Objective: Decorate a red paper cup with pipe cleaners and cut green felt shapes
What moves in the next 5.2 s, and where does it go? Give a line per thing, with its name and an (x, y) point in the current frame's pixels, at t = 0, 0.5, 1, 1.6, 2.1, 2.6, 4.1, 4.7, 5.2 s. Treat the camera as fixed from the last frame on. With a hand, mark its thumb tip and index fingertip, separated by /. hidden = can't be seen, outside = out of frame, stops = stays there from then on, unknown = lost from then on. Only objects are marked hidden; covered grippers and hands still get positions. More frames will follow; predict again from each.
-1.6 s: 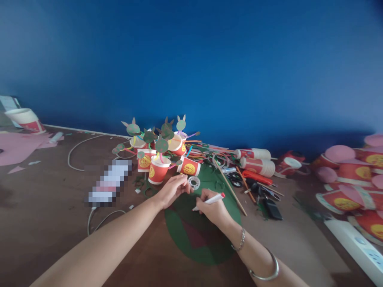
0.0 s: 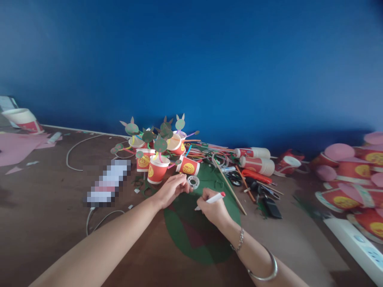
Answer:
white marker with red end: (210, 201) (208, 202) (207, 201) (212, 197) (210, 200) (210, 211) (209, 212) (210, 212) (212, 209)
right hand: (201, 200)/(207, 204) (198, 201)/(203, 206) (196, 197)/(202, 204) (201, 193)/(207, 200) (198, 195)/(203, 204) (197, 207)/(202, 213) (197, 208)/(203, 215) (197, 208)/(203, 215) (199, 205)/(204, 213)

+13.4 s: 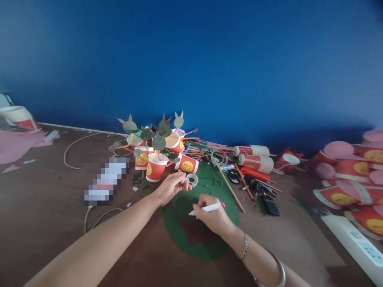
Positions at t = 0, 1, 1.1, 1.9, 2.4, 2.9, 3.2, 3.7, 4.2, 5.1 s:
white marker with red end: (207, 209) (208, 209) (207, 209) (210, 204) (213, 201) (210, 204) stops
right hand: (195, 205)/(200, 212) (195, 205)/(201, 212) (195, 205)/(201, 212) (198, 199)/(203, 208) (198, 197)/(204, 204) (198, 200)/(203, 207) stops

